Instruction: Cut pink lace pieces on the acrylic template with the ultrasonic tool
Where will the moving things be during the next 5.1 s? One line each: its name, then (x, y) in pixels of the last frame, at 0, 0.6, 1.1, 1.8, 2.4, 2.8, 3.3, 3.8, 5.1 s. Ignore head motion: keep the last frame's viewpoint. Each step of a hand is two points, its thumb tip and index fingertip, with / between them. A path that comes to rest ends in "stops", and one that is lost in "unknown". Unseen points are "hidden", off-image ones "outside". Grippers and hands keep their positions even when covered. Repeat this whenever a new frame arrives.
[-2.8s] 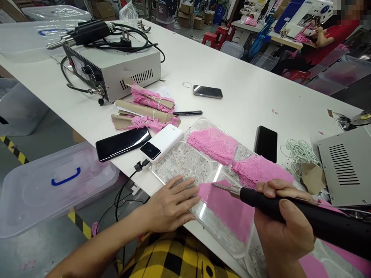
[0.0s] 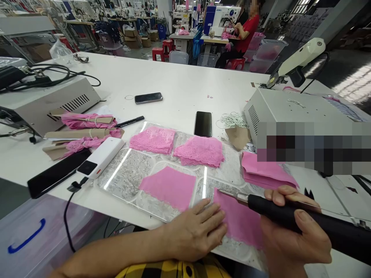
black handheld ultrasonic tool: (299, 219) (295, 218) (302, 222) (303, 226) (308, 231) (339, 243) (328, 237) (355, 251) outside
left hand: (224, 241)/(226, 225) (224, 241)/(226, 225) (221, 250)/(222, 237) (219, 256)/(219, 239) (218, 258)/(218, 242) (217, 225)/(222, 211) (220, 225)/(222, 202) (219, 222)/(221, 202) (215, 219)/(222, 202)
right hand: (295, 214)/(290, 202) (287, 210)/(284, 199) (298, 219)/(291, 205) (297, 221)/(287, 210) (293, 227)/(283, 215) (335, 236)/(328, 222) (310, 224)/(308, 214) (341, 238)/(335, 227) outside/(364, 243)

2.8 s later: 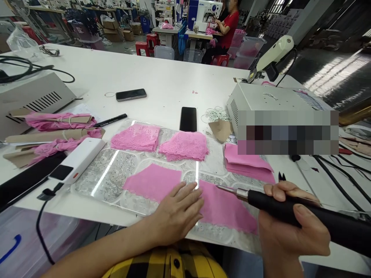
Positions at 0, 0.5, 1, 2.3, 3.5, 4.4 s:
black handheld ultrasonic tool: (299, 215) (291, 212) (311, 220) (338, 234) outside outside
left hand: (201, 215)/(206, 201) (204, 215)/(206, 193) (203, 213)/(205, 194) (200, 210)/(206, 194) (198, 207)/(208, 192) (197, 206)/(206, 193)
right hand: (295, 210)/(290, 199) (277, 203)/(275, 194) (301, 211)/(297, 202) (322, 222)/(318, 212) (367, 260)/(356, 245) outside

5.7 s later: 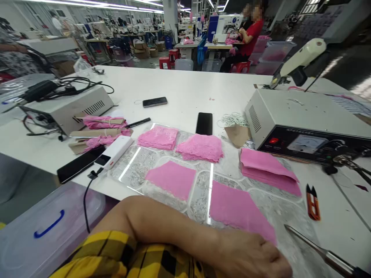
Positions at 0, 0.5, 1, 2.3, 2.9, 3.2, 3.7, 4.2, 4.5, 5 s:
lined pink lace piece: (172, 179) (172, 179) (172, 179) (154, 130) hidden hidden hidden hidden hidden hidden
lined pink lace piece: (239, 210) (227, 215) (177, 179) (152, 129) hidden hidden hidden hidden hidden hidden
left hand: outside/(270, 272) (246, 201)/(246, 200) (155, 170)/(159, 171) (141, 130)/(141, 134) (186, 155)/(188, 155) (186, 154)/(186, 155) (186, 154)/(186, 156) (188, 151)/(188, 148) (188, 144)/(186, 147) (182, 148)/(183, 150)

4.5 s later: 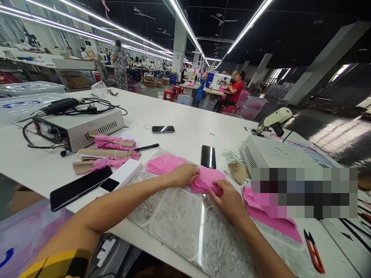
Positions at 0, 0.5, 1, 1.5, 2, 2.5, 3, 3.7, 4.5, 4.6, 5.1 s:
sheer pink lace piece: (208, 178) (208, 179) (209, 179) (209, 179) (210, 179) (206, 181) (191, 222) (196, 220) (190, 220) stops
left hand: (198, 176)/(196, 178) (191, 179)/(192, 181) (200, 172)/(199, 172) (199, 168)/(198, 169) (203, 165)/(203, 166) (191, 177)/(190, 178) (175, 220)/(178, 224) (193, 248)/(202, 248) (194, 192)/(197, 191) (194, 191)/(197, 190) (190, 185)/(192, 184)
right hand: (211, 188)/(212, 185) (223, 190)/(218, 186) (225, 192)/(220, 189) (224, 183)/(225, 186) (228, 179)/(231, 183) (227, 195)/(230, 197) (220, 235)/(215, 236) (214, 249)/(214, 260) (211, 186)/(209, 189) (213, 180)/(212, 185) (198, 189)/(197, 188)

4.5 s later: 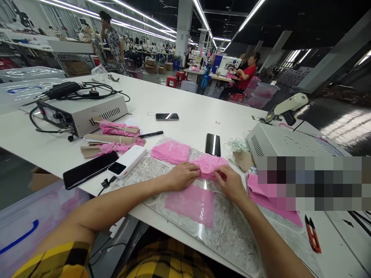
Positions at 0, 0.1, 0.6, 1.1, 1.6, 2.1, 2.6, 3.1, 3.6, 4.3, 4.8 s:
sheer pink lace piece: (210, 165) (210, 165) (211, 165) (208, 165) (211, 166) (249, 165) (258, 185) (254, 196) (245, 230) (246, 235) (244, 235)
left hand: (198, 178)/(200, 177) (198, 177)/(200, 176) (193, 171)/(196, 170) (196, 170)/(195, 170) (205, 175)/(205, 174) (214, 174)/(208, 170) (231, 186)/(228, 175) (240, 195)/(240, 192) (227, 237)/(231, 235) (227, 234)/(232, 242) (247, 200)/(246, 202)
right hand: (215, 172)/(213, 175) (217, 167)/(216, 171) (201, 175)/(201, 174) (202, 169)/(203, 172) (213, 157)/(214, 164) (268, 164)/(267, 167) (284, 194)/(281, 195) (279, 202)/(275, 204) (282, 257)/(279, 253) (279, 258)/(276, 256) (283, 251)/(279, 247)

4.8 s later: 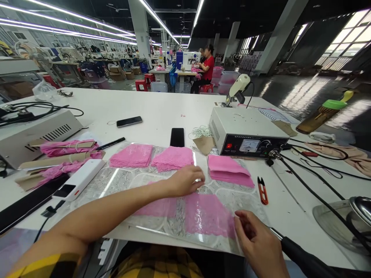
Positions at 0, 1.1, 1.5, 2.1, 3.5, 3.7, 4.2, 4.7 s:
plain pink fabric piece: hidden (224, 163) (223, 162) (213, 194) (217, 213) (207, 206) (206, 206) (210, 213)
plain pink fabric piece: hidden (223, 164) (223, 163) (213, 195) (218, 216) (207, 208) (206, 207) (205, 225)
left hand: (204, 183)/(204, 185) (219, 167)/(218, 162) (218, 165)/(214, 166) (203, 192)/(202, 195) (212, 227)/(209, 225) (232, 241)/(224, 229) (222, 224)/(223, 230) (204, 196)/(199, 199)
right hand: (234, 218)/(235, 215) (227, 169)/(226, 167) (225, 170)/(226, 165) (227, 200)/(221, 199) (234, 232)/(227, 222) (237, 233)/(231, 221) (240, 235)/(238, 223) (237, 235)/(230, 228)

